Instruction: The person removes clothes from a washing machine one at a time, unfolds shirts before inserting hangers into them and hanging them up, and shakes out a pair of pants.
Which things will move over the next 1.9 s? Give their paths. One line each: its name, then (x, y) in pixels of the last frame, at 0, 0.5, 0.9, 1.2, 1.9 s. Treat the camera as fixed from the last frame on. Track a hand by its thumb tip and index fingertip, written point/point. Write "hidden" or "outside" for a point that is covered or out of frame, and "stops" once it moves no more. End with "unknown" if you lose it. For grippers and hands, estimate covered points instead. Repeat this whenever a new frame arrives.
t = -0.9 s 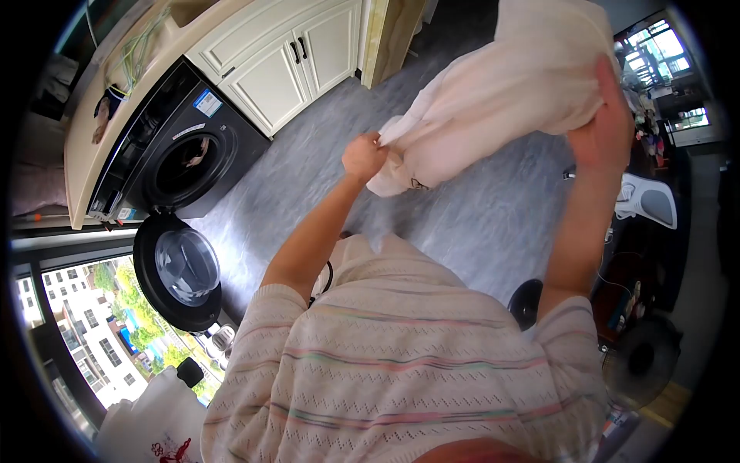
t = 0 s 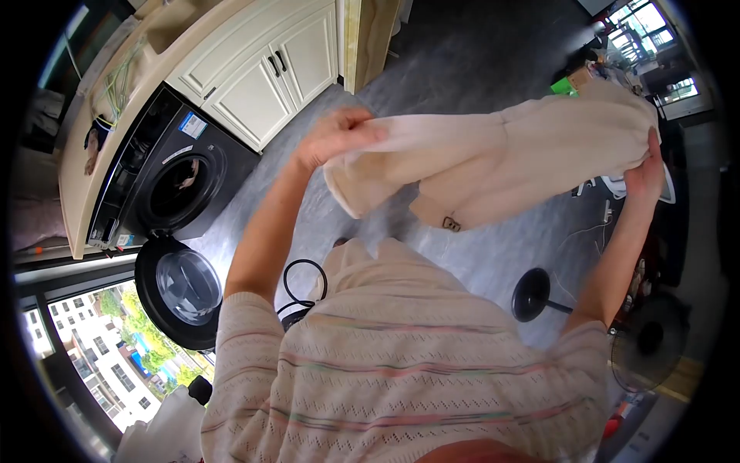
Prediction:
pale pink pants: (509, 156) (480, 151) (396, 153) (379, 148) (396, 72)
left hand: (375, 134)/(377, 132) (291, 128)/(299, 122) (448, 87)/(452, 78) (312, 48)/(335, 35) (313, 117)/(352, 113)
right hand: (653, 131)/(640, 118) (656, 150)/(645, 139) (441, 112)/(429, 105) (454, 88)/(443, 97) outside

